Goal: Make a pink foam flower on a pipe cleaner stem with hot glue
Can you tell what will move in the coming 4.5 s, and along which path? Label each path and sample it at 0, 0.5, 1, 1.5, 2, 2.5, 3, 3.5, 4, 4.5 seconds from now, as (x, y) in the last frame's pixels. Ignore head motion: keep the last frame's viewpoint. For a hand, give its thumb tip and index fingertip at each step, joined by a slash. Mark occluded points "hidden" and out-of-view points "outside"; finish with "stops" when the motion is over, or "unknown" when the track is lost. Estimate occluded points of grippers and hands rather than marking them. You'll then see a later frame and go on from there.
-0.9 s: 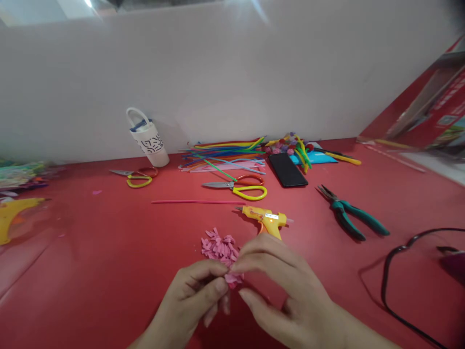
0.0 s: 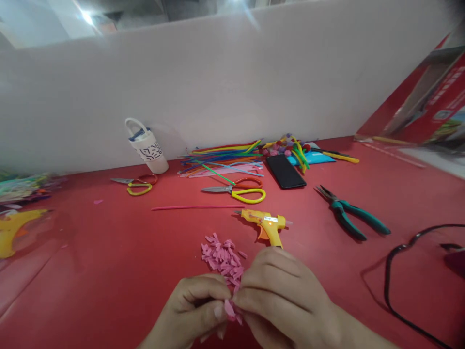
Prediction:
pink foam flower on pipe cleaner stem: (230, 310) (232, 306) (227, 299) (227, 295) (228, 294) (224, 278) (226, 279) (226, 282) (225, 285) (226, 287)
left hand: (230, 304)/(236, 323) (233, 303)/(235, 322) (225, 290)/(226, 311) (225, 289)/(231, 301) (215, 296)/(228, 290) (216, 284)/(221, 284) (227, 284)/(228, 286) (227, 287)/(231, 287) (224, 286)/(228, 296) (227, 289)/(230, 296)
right hand: (249, 301)/(235, 308) (246, 304)/(238, 310) (244, 295)/(229, 299) (240, 293)/(228, 293) (245, 273)/(241, 279) (241, 266)/(260, 290) (242, 274)/(226, 276) (240, 277)/(231, 281) (237, 279)/(234, 289) (242, 284)/(233, 292)

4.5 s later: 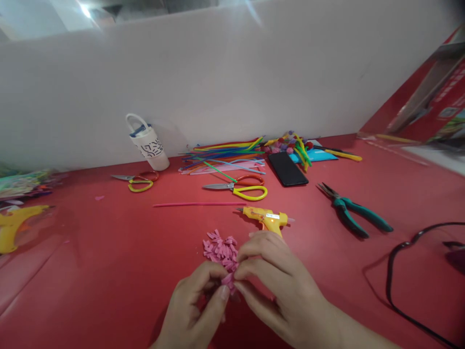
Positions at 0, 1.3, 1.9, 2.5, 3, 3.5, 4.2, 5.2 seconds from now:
pink foam flower on pipe cleaner stem: (228, 282) (228, 268) (230, 267) (228, 270) (229, 271) (219, 261) (208, 248) (205, 243)
left hand: (230, 284)/(232, 291) (231, 273)/(231, 273) (229, 271)/(224, 266) (223, 270)/(224, 272) (225, 272)/(224, 270) (217, 259)/(220, 260) (206, 247)/(208, 251) (203, 243)/(206, 246)
right hand: (244, 280)/(236, 287) (247, 269)/(242, 277) (238, 264)/(239, 274) (240, 268)/(245, 278) (244, 267)/(246, 279) (244, 257)/(246, 269) (261, 232)/(260, 240) (272, 218)/(284, 238)

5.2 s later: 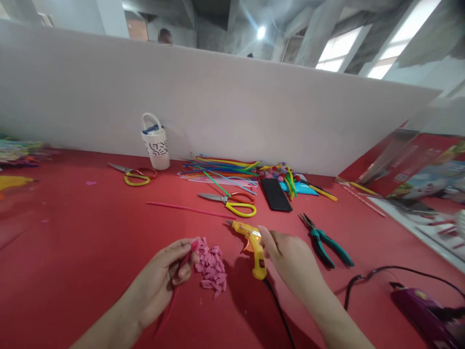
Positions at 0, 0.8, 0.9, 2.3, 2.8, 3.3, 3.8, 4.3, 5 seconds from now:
yellow hot glue gun: (251, 238) (266, 228) (265, 237) hidden (239, 265) (244, 245) (247, 233) stops
left hand: (193, 245)/(196, 249) (200, 257)/(200, 254) (199, 254)/(196, 258) (193, 256)/(190, 264) (193, 256)/(190, 263) (191, 253)/(188, 262) (193, 254)/(188, 262) (197, 249)/(195, 257) (211, 266)/(208, 270)
right hand: (259, 235)/(266, 255) (256, 247)/(253, 247) (251, 258)/(249, 258) unknown

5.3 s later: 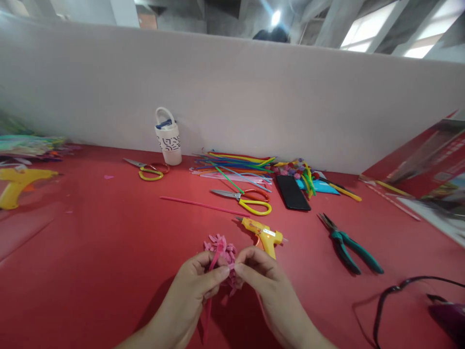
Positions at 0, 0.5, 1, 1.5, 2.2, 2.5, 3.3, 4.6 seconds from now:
pink foam flower on pipe cleaner stem: (221, 244) (225, 250) (222, 245) (228, 262) (233, 262) (235, 264) (237, 266) (224, 256)
pink foam petal: (232, 267) (231, 274) (237, 264) (245, 274) (238, 267) (237, 266) hidden hidden
left hand: (232, 268)/(226, 272) (234, 273)/(226, 276) (223, 258)/(225, 274) (225, 268)/(231, 272) (225, 274)/(235, 260) (226, 278)/(238, 266) (223, 279)/(235, 271) (220, 262)/(219, 272)
right hand: (233, 263)/(238, 271) (231, 270)/(235, 278) (242, 260)/(246, 269) (249, 267)/(256, 277) (244, 263)/(247, 276) (243, 261)/(247, 276) (258, 266)/(258, 275) (264, 245)/(280, 264)

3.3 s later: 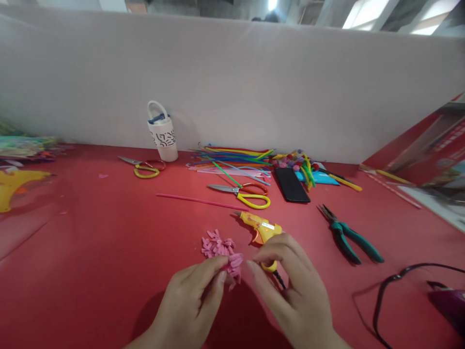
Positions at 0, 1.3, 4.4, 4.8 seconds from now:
pink foam flower on pipe cleaner stem: (235, 261) (222, 251) (201, 231) (202, 232)
yellow hot glue gun: (263, 228) (264, 230) (283, 257) (264, 224)
left hand: (221, 275)/(232, 266) (217, 258)/(217, 268) (195, 240)/(193, 254) (196, 240)/(194, 255)
right hand: (256, 261)/(255, 270) (263, 238)/(279, 257) (260, 267)/(265, 273) (261, 236)/(266, 246)

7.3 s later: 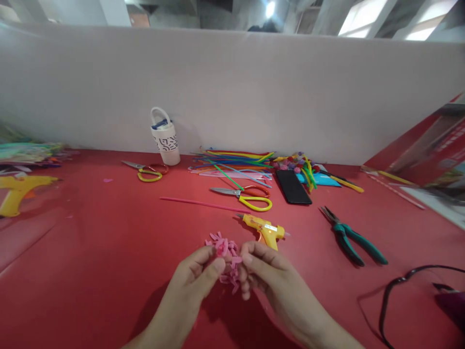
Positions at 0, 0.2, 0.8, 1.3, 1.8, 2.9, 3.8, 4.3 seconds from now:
pink foam flower on pipe cleaner stem: (222, 248) (225, 253) (232, 268) (231, 268) (233, 269) (230, 279) stops
pink foam petal: (237, 260) (249, 265) (237, 269) (234, 270) hidden hidden hidden hidden
left hand: (224, 259)/(225, 267) (221, 263)/(221, 282) (225, 277)/(221, 301) (229, 278)/(227, 295) (229, 275)/(222, 299) (221, 284)/(228, 303) (229, 284)/(231, 298) (229, 284)/(232, 300)
right hand: (243, 255)/(245, 265) (252, 256)/(256, 269) (246, 270)/(248, 280) (247, 271)/(245, 279) (248, 284)/(240, 287) (258, 287)/(254, 294) (249, 285)/(250, 295) (249, 288)/(244, 292)

